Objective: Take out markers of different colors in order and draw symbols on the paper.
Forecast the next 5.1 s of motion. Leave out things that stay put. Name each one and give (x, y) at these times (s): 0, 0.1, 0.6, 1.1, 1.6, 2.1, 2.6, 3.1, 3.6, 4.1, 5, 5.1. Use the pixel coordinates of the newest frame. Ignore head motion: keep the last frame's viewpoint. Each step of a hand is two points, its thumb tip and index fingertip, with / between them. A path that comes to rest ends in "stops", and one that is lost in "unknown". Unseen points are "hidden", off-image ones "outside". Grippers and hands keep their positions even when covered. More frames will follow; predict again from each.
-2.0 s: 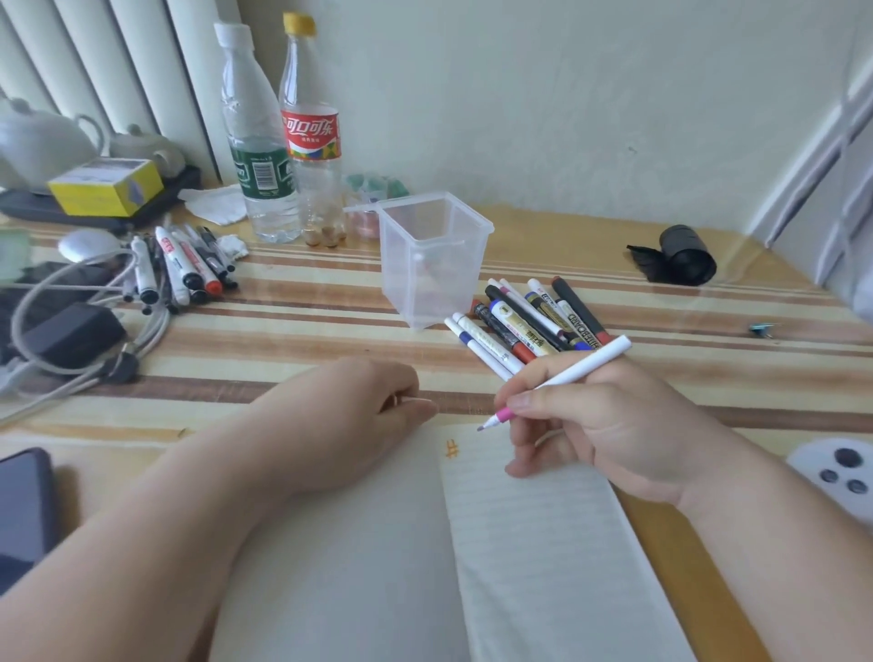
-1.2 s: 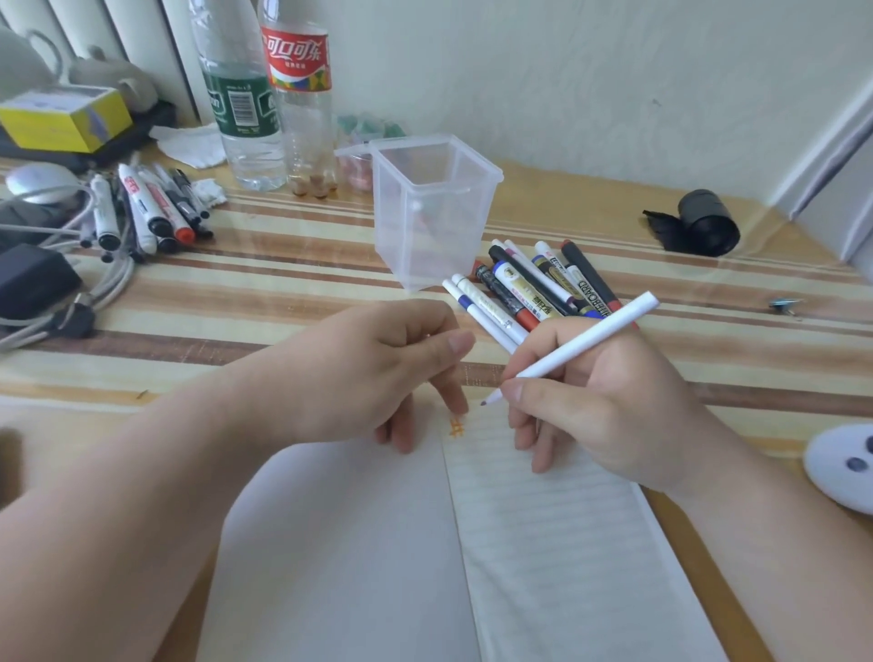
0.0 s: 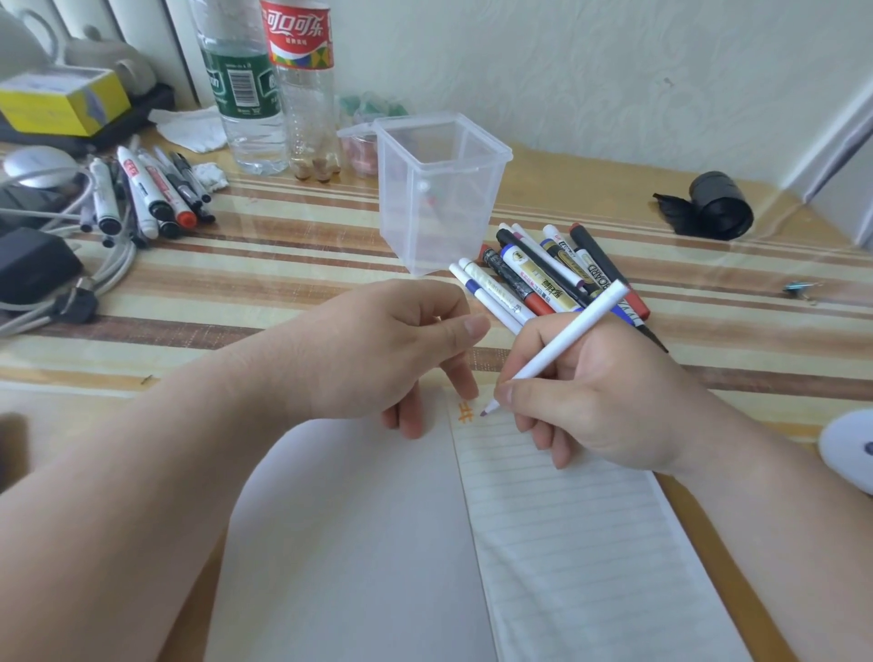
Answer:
thin white marker with pink band: (557, 348) (556, 343) (562, 342) (564, 336) (632, 306) (632, 303) (600, 297) (610, 239) (571, 50) (459, 159) (442, 192) (442, 192)
small white pen cap: hidden hidden hidden hidden (487, 323) (502, 322) (493, 313) (506, 282) (495, 109) hidden hidden hidden
left hand: (484, 316)/(449, 358) (483, 318)/(451, 358) (484, 317)/(452, 361) (484, 319)/(456, 361) (502, 332)/(489, 352) (519, 331)/(509, 350) (508, 313)/(497, 348) (518, 285)/(507, 314) (445, 244)/(451, 291) (441, 234)/(439, 289) (401, 217)/(376, 258) (502, 205)/(474, 243)
right hand: (502, 386)/(516, 396) (511, 384)/(522, 392) (506, 379)/(521, 388) (512, 373)/(521, 382) (564, 323)/(568, 317) (591, 315)/(588, 317) (560, 293)/(550, 312) (566, 248)/(539, 273) (547, 48)/(534, 96) (471, 113)/(469, 122) (593, 278)/(593, 280) (595, 292)/(599, 290)

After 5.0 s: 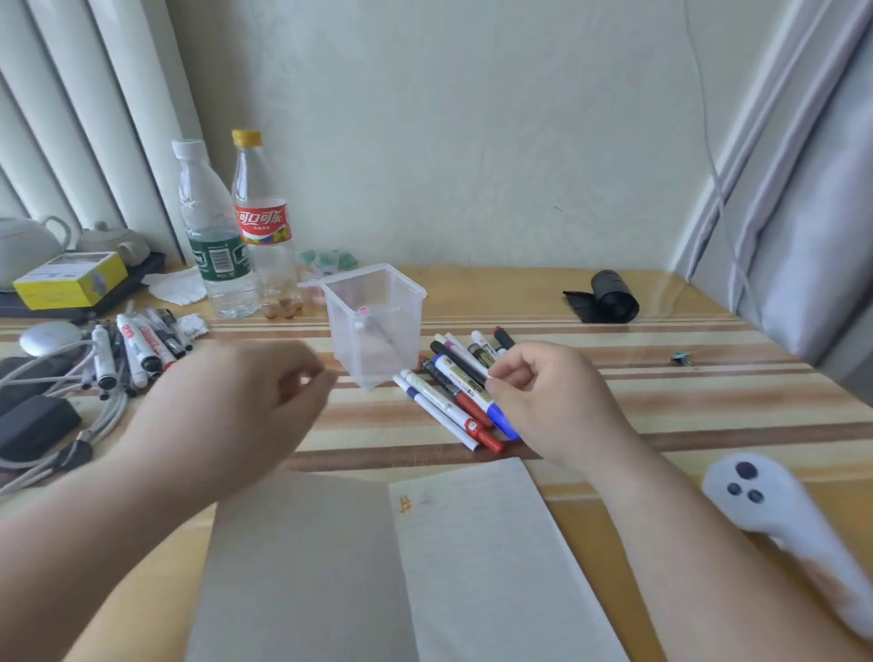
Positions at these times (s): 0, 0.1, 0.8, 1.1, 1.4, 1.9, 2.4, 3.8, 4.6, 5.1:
thick white marker with blue end: (465, 385) (465, 385) (467, 383) (468, 374) (600, 308) (499, 378) (478, 406) (500, 374) (534, 367) (509, 395)
blue marker cap: (502, 422) (502, 422) (489, 414) (479, 421) (563, 378) (440, 436) (435, 476) (425, 424) (403, 411) (377, 410)
open lined notebook: (404, 576) (404, 576) (421, 583) (362, 578) (369, 571) (377, 594) (403, 596) stops
left hand: (331, 364)/(316, 394) (404, 345)/(389, 372) (415, 427)/(392, 444) (421, 438)/(418, 433) (436, 455)/(420, 453) (361, 417)/(357, 438) (379, 419)/(369, 429) (465, 401)/(461, 498) (434, 408)/(417, 431) (394, 405)/(389, 405)
right hand: (493, 380)/(491, 382) (498, 390)/(499, 389) (482, 417)/(486, 390) (468, 416)/(478, 392) (558, 342)/(583, 368) (457, 398)/(460, 408) (440, 435)/(443, 445) (460, 360)/(469, 401) (501, 350)/(521, 390) (465, 424)/(469, 431)

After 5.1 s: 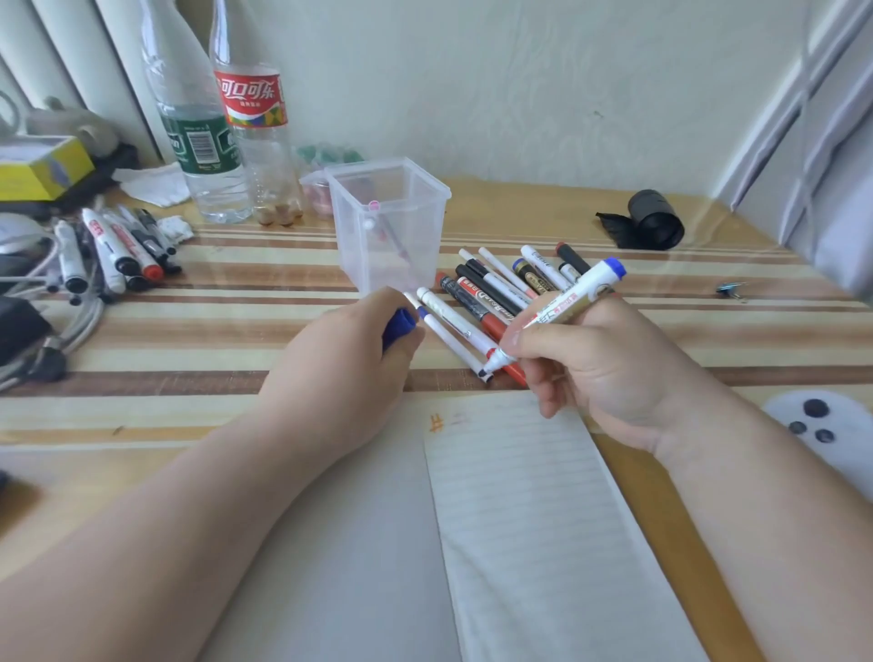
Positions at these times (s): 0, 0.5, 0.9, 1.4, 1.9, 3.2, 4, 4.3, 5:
thick white marker with blue end: (559, 311) (539, 341) (547, 341) (530, 347) (540, 344) (540, 355) (579, 318) (576, 308) (533, 325)
blue marker cap: (398, 325) (386, 298) (408, 310) (416, 318) (416, 320) (418, 320) (426, 340) (438, 341) (445, 351)
left hand: (417, 320)/(411, 321) (425, 289)/(419, 306) (432, 306)/(426, 334) (456, 312)/(434, 335) (452, 316)/(434, 338) (454, 319)/(435, 339) (452, 350)/(458, 339) (476, 356)/(467, 344) (484, 363)/(486, 342)
right hand: (501, 345)/(506, 353) (493, 381)/(495, 383) (500, 378)/(508, 385) (485, 381)/(499, 392) (485, 377)/(515, 386) (491, 389)/(512, 400) (526, 342)/(539, 344) (531, 332)/(526, 315) (554, 292)/(510, 304)

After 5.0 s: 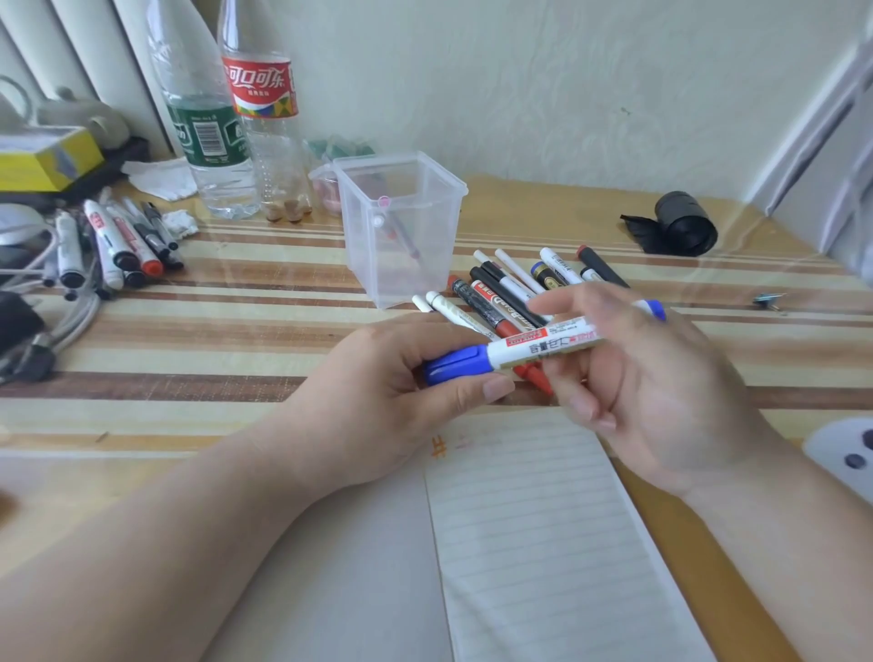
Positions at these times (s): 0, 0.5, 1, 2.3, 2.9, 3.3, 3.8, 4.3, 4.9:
thick white marker with blue end: (559, 338) (517, 336) (494, 359) (497, 287) (526, 117) (438, 171) (416, 212) stops
blue marker cap: (457, 364) (434, 328) (416, 333) (379, 298) (448, 154) (422, 233) (424, 263) stops
white retractable marker with red button: (471, 325) (471, 325) (471, 325) (471, 325) (471, 325) (471, 325) (481, 331) (517, 307) (543, 328)
left hand: (500, 378)/(502, 353) (439, 269)/(428, 326) (422, 253)/(393, 330) (432, 265)/(400, 294) (402, 272)/(386, 226) (378, 268)/(371, 251) (398, 299)/(399, 302) (419, 317)/(420, 323) (452, 327)/(448, 330)
right hand: (585, 301)/(532, 313) (557, 307)/(525, 339) (502, 357)/(507, 390) (531, 314)/(515, 304) (552, 101)/(553, 116) (459, 95)/(468, 89) (522, 349)/(530, 346) (530, 334)/(539, 342) (520, 355)/(495, 342)

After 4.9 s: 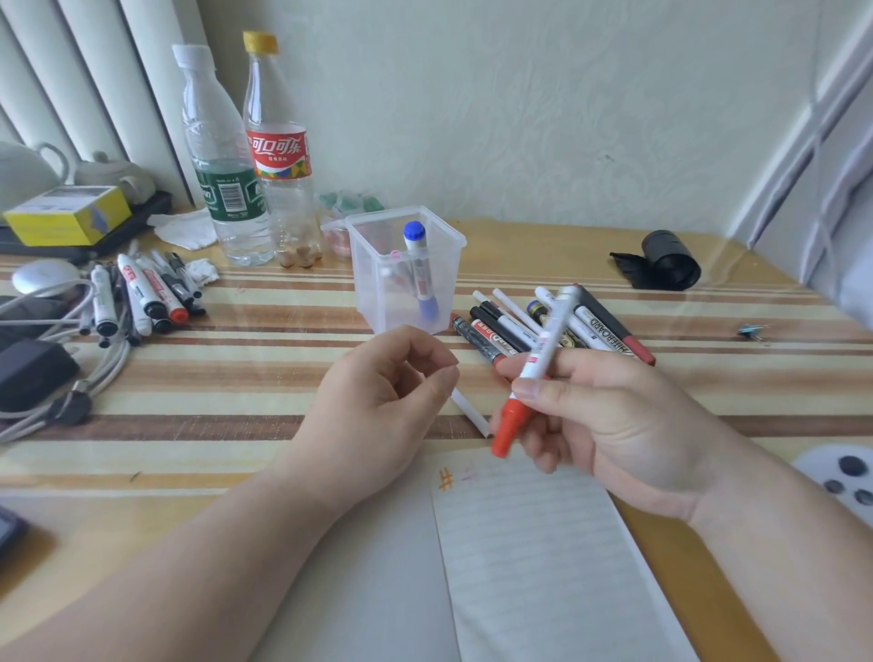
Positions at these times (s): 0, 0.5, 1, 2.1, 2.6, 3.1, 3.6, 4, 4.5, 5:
white retractable marker with red button: (535, 371) (556, 373) (530, 342) (574, 353) (611, 370) (596, 386) (614, 370) (630, 380) (619, 348) (597, 391)
left hand: (455, 368)/(452, 372) (482, 387)/(491, 375) (486, 380)/(483, 394) (515, 391)/(477, 429) (548, 474)/(529, 397) (544, 468)/(521, 409) (417, 352)/(446, 381) (437, 366)/(454, 397) (461, 344)/(472, 406) (434, 332)/(475, 391)
right hand: (517, 394)/(494, 381) (578, 339)/(542, 360) (603, 302)/(575, 309) (605, 276)/(557, 336) (703, 272)/(663, 357) (635, 316)/(662, 356) (685, 268)/(663, 327) (625, 283)/(652, 336) (638, 259)/(579, 341) (530, 437)/(529, 437)

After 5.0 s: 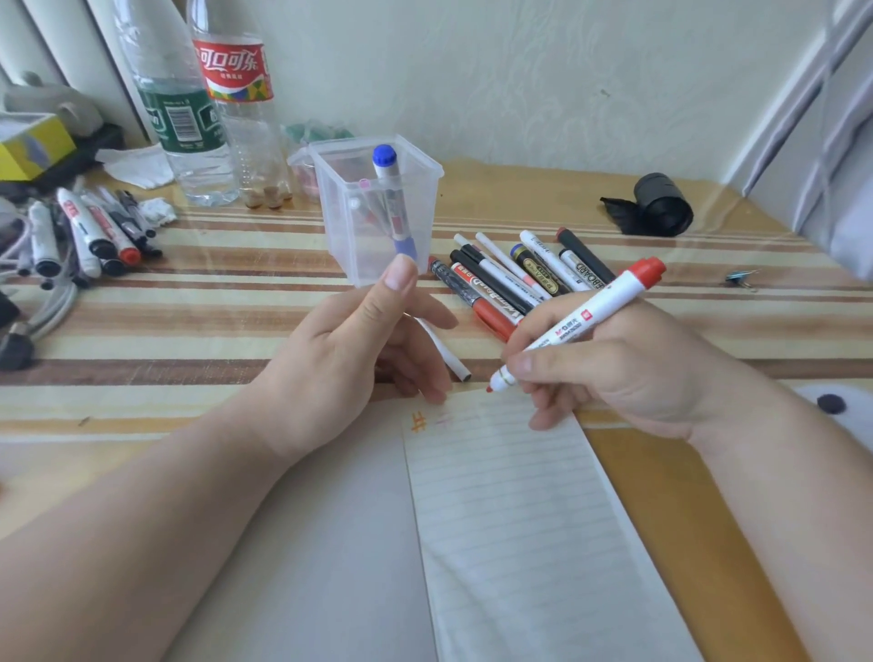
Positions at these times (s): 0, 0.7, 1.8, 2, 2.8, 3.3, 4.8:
white retractable marker with red button: (577, 324) (556, 323) (562, 324) (562, 331) (631, 289) (636, 328) (504, 80)
left hand: (400, 259)/(450, 330) (411, 260)/(454, 341) (411, 258)/(453, 342) (406, 261)/(450, 344) (408, 257)/(449, 341) (400, 252)/(449, 340) (296, 215)/(352, 261)
right hand: (506, 376)/(506, 377) (493, 376)/(511, 379) (496, 375)/(515, 377) (502, 383)/(518, 387) (607, 203)/(619, 276) (676, 266)/(670, 230) (535, 60)/(548, 40)

